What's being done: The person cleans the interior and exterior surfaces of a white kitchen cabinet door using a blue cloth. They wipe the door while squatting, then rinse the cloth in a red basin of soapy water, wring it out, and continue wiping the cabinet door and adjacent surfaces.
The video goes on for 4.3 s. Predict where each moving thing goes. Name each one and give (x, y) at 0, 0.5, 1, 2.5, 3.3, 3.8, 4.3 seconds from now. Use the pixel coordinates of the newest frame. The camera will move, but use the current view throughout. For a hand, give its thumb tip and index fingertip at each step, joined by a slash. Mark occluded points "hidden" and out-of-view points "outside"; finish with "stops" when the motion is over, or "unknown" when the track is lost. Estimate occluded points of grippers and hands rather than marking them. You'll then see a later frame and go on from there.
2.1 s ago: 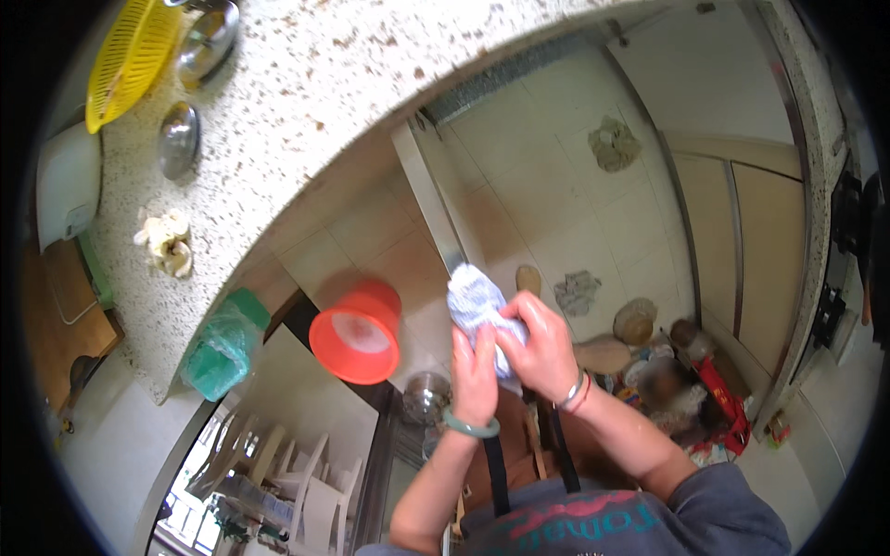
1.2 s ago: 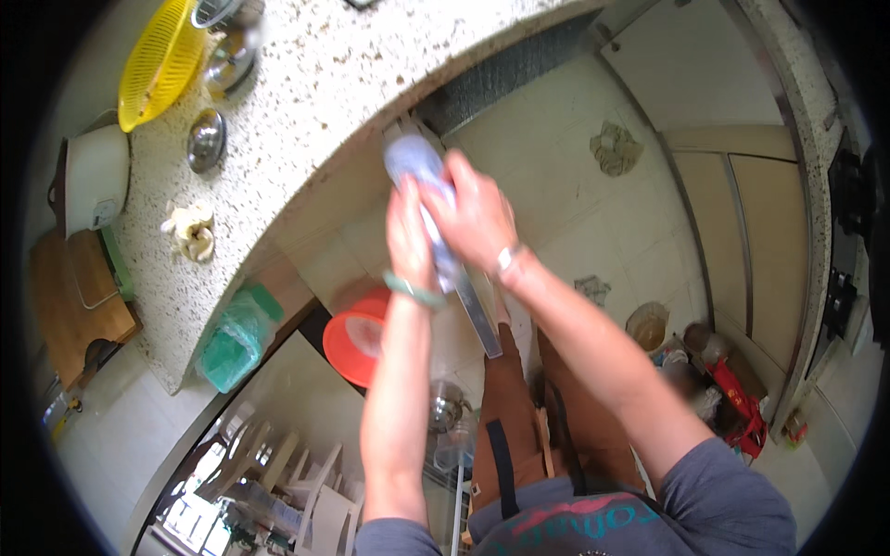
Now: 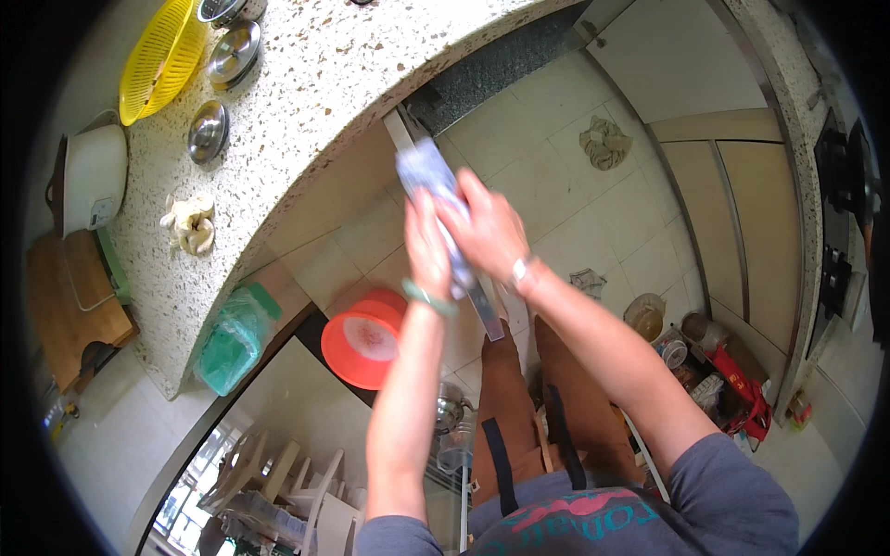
light blue cloth: (428, 178) (406, 139) (470, 270) (500, 354) (430, 161) (411, 149) (415, 176)
white cabinet door: (452, 236) (451, 245) (450, 230) (450, 224) (479, 180) (476, 170) (469, 168)
left hand: (418, 195)/(440, 188) (385, 134)/(414, 140) (459, 277)/(464, 252) (524, 378)/(500, 350) (485, 246)/(420, 208) (488, 246)/(419, 208) (490, 250)/(410, 216)
right hand: (440, 204)/(461, 200) (405, 138)/(427, 139) (474, 286)/(492, 278) (519, 363)/(514, 342) (441, 189)/(434, 171) (426, 187)/(418, 167) (426, 204)/(422, 182)

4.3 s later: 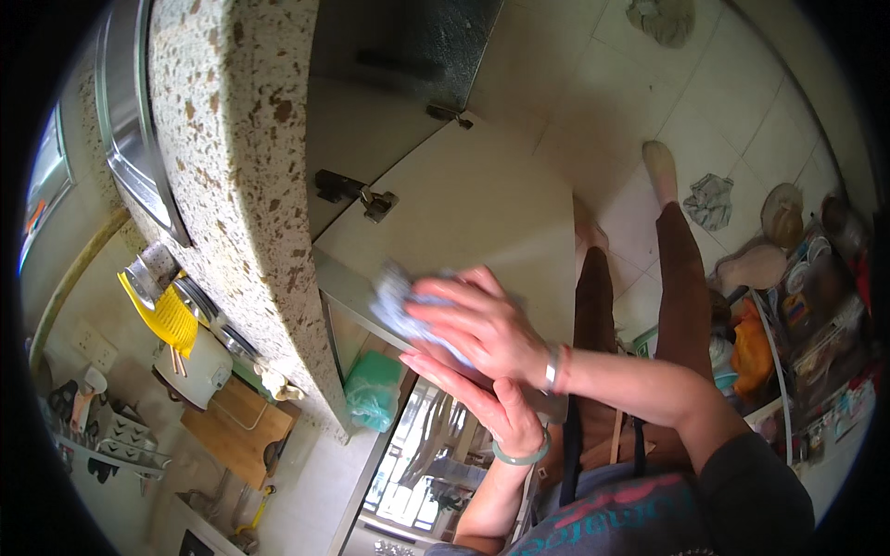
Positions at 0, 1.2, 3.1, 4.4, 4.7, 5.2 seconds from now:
light blue cloth: (406, 304) (496, 220) (402, 323) (404, 283) (391, 192) (446, 128)
white cabinet door: (466, 250) (520, 227) (451, 302) (432, 251) (430, 252) (432, 225)
left hand: (506, 385)/(417, 359) (521, 384)/(447, 334) (442, 413)/(454, 344) (514, 376)/(447, 335) (511, 380)/(448, 339) (527, 392)/(451, 348)
right hand: (433, 327)/(416, 310) (518, 246)/(504, 230) (433, 355)/(400, 330) (428, 296)/(411, 278) (417, 214)/(405, 196) (450, 132)/(442, 124)

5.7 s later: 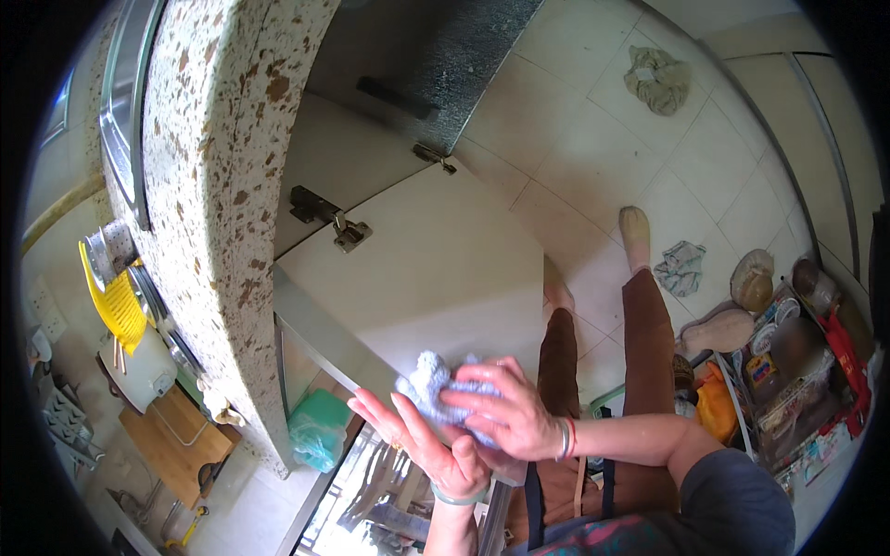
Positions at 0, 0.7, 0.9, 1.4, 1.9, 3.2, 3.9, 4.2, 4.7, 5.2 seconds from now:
light blue cloth: (438, 389) (394, 338) (493, 281) (385, 406) (469, 463) (492, 392) (414, 381) (359, 307) (370, 315) (517, 421)
white cabinet door: (424, 292) (454, 322) (436, 343) (413, 344) (411, 410) (417, 355) (417, 343) (418, 360) (411, 362) (425, 353)
left hand: (468, 443)/(387, 393) (449, 474)/(361, 406) (427, 462)/(368, 404) (438, 478)/(437, 425) (485, 479)/(479, 435) (497, 402)/(467, 365) (443, 395)/(389, 368) (339, 304)/(323, 274) (342, 312)/(333, 276) (497, 415)/(498, 381)
right hand: (470, 416)/(446, 397) (436, 357)/(414, 335) (501, 291)/(495, 270) (427, 429)/(400, 419) (511, 485)/(487, 485) (423, 413)/(446, 296) (437, 387)/(442, 302) (414, 394)/(425, 308) (408, 404)/(428, 317) (421, 387)/(436, 298)

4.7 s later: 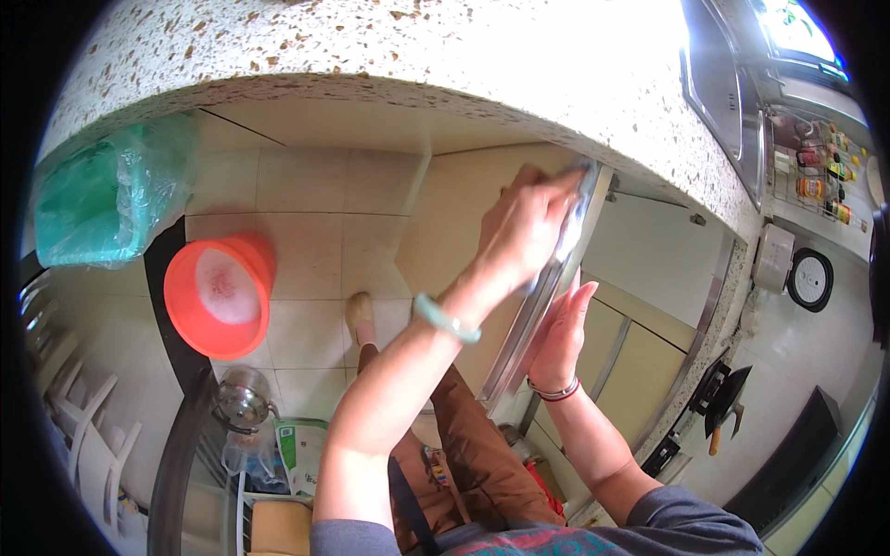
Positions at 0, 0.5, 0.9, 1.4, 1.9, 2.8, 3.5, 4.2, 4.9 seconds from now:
light blue cloth: (573, 215) (513, 355) (537, 313) (524, 345) (584, 211) (509, 357) (479, 404) (467, 498) (470, 343)
white cabinet door: (484, 250) (488, 254) (484, 251) (483, 258) (477, 263) (483, 265) (511, 275) (557, 288) (569, 261)
left hand: (573, 195)/(573, 174) (505, 342)/(511, 318) (528, 300)/(539, 280) (519, 339)/(528, 315) (575, 195)/(579, 189) (512, 368)/(514, 347) (472, 414)/(472, 394) (448, 496)/(452, 485) (485, 359)/(456, 311)
right hand: (598, 283)/(554, 246) (608, 281)/(558, 242) (606, 283)/(554, 251) (613, 286)/(557, 258) (610, 279)/(561, 240) (598, 279)/(551, 260) (594, 277)/(553, 231) (538, 444)/(538, 394) (504, 363)/(517, 320)

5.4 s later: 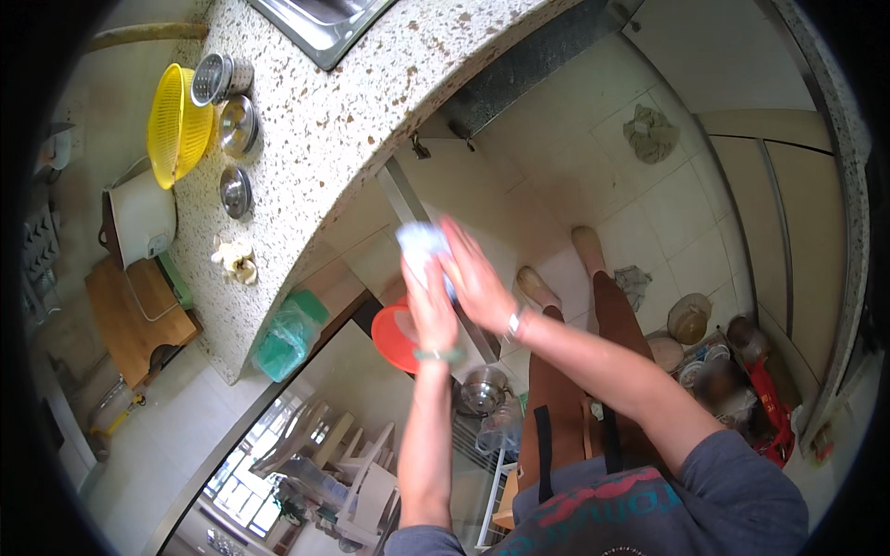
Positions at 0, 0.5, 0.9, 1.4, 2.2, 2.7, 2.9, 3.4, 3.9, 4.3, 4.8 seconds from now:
light blue cloth: (423, 250) (441, 282) (413, 215) (415, 233) (461, 308) (443, 260) (480, 333) (399, 184) (529, 406) (430, 290) (497, 326)
white cabinet door: (452, 222) (450, 231) (456, 248) (453, 238) (455, 236) (452, 229) (453, 236) (465, 255) (464, 222) stops
left hand: (429, 261)/(419, 241) (444, 285)/(435, 263) (412, 220)/(419, 208) (415, 235)/(424, 222) (462, 309)/(461, 285) (445, 275)/(448, 252) (483, 338)/(473, 313) (397, 193)/(410, 192) (517, 412)/(505, 390) (417, 308)/(379, 290) (470, 339)/(466, 324)
right hand: (442, 259)/(447, 221) (460, 288)/(458, 249) (428, 219)/(431, 199) (430, 238)/(436, 206) (473, 312)/(478, 273) (461, 277)/(466, 239) (494, 340)/(495, 302) (408, 189)/(413, 189) (538, 412)/(541, 386) (444, 265)/(452, 230) (496, 310)/(509, 298)

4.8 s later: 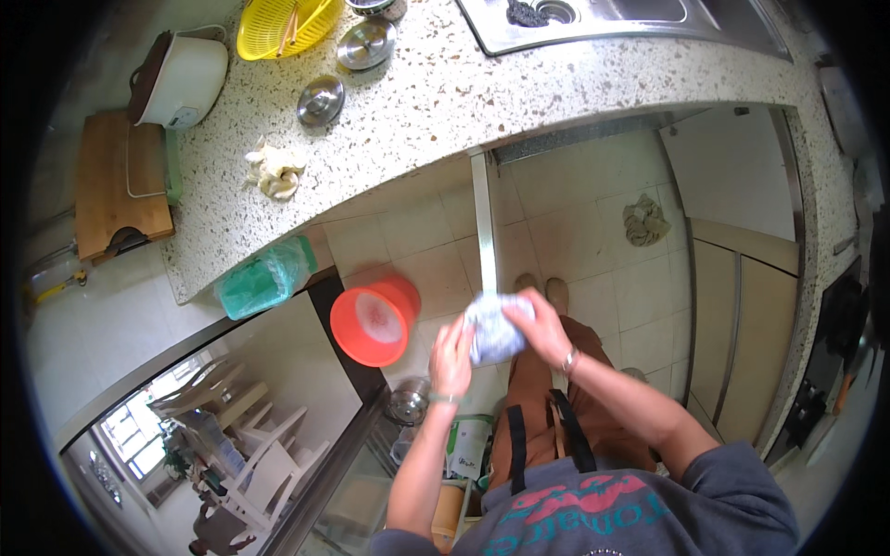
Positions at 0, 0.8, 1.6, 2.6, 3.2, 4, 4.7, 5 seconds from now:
light blue cloth: (496, 327) (729, 256) (769, 218) (757, 205) (742, 234) (742, 233) (747, 183) (745, 224)
white cabinet door: (726, 170) (726, 170) (724, 167) (710, 185) (703, 183) (694, 181) stops
left hand: (467, 332)/(464, 318) (705, 238)/(714, 225) (764, 197)/(759, 195) (760, 224)/(759, 194) (739, 237)/(732, 211) (742, 228)/(732, 210) (750, 182)/(739, 162) (749, 218)/(740, 197)
right hand: (504, 311)/(513, 306) (719, 291)/(718, 263) (781, 246)/(776, 239) (735, 244)/(735, 228) (747, 226)/(746, 222) (745, 216)/(747, 220) (751, 171)/(749, 180) (746, 211)/(745, 218)

